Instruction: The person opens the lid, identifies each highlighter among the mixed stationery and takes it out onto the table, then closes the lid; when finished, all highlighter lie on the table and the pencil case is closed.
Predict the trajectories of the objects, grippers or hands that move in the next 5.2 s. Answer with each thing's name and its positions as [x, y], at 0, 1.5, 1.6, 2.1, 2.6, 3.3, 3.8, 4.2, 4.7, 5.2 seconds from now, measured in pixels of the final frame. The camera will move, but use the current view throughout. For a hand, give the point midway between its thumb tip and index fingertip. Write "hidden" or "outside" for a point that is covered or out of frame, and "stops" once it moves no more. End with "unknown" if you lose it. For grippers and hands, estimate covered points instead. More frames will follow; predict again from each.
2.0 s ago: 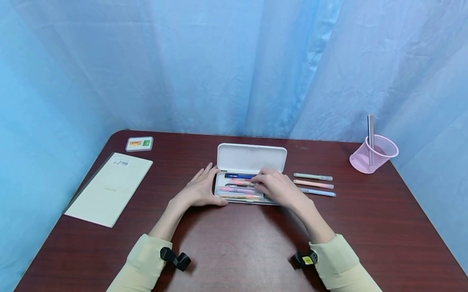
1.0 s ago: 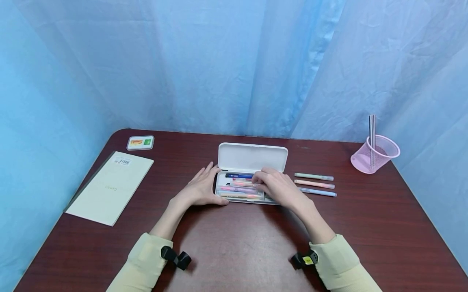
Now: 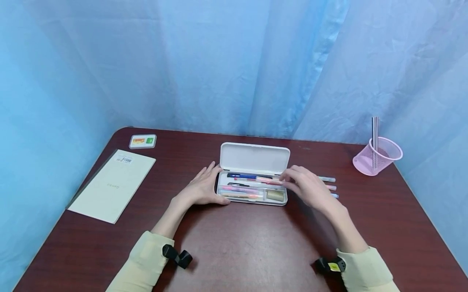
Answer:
pink and peach highlighter: [276, 182] [317, 198] stops
right hand: [284, 183] [326, 198] [326, 198] [325, 198] [325, 199] [325, 200] [326, 201] [325, 200] [326, 200] [324, 197]

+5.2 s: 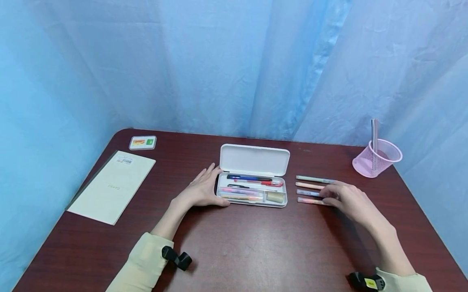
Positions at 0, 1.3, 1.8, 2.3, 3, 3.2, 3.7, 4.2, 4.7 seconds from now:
orange and pink highlighter: [243, 197] [243, 197] [243, 197] [242, 196] [243, 196] [243, 196] [243, 196] [271, 191] [310, 197]
right hand: [324, 198] [248, 196] [248, 197] [248, 197] [249, 197] [249, 197] [251, 195] [280, 192] [316, 198]

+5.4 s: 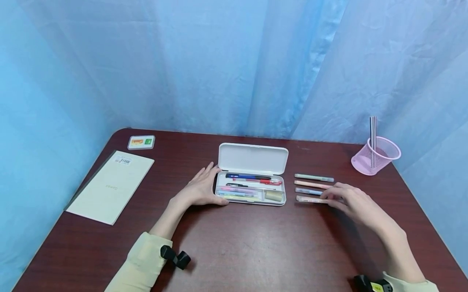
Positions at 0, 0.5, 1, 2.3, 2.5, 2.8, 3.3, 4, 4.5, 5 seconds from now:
right hand: [326, 202] [326, 204] [325, 205] [323, 208] [324, 208] [324, 208] [324, 208] [324, 208] [323, 207] [302, 196]

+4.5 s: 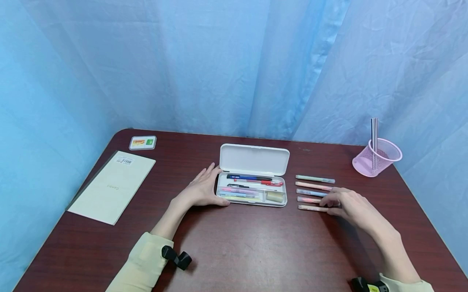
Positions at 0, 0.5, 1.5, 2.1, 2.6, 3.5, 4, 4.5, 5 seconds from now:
right hand: [324, 209] [304, 197] [252, 197] [253, 198] [253, 199] [253, 199] [253, 199] [253, 198] [259, 194]

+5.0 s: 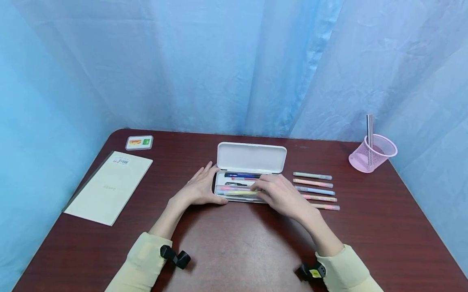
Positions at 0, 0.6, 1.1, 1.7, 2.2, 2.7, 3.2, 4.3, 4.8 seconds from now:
yellow highlighter: [241, 193] [287, 195] [309, 202] [315, 208] [317, 209] stops
right hand: [257, 192] [303, 196] [321, 204] [327, 208] [330, 210] [329, 211] stops

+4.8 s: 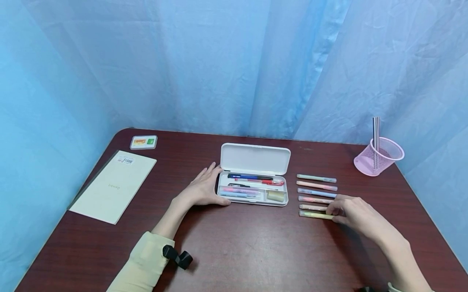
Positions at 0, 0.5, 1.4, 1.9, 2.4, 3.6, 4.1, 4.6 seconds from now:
right hand: [332, 217] [332, 217] [333, 216] [332, 214] [309, 200] [250, 194] [249, 197] [248, 198]

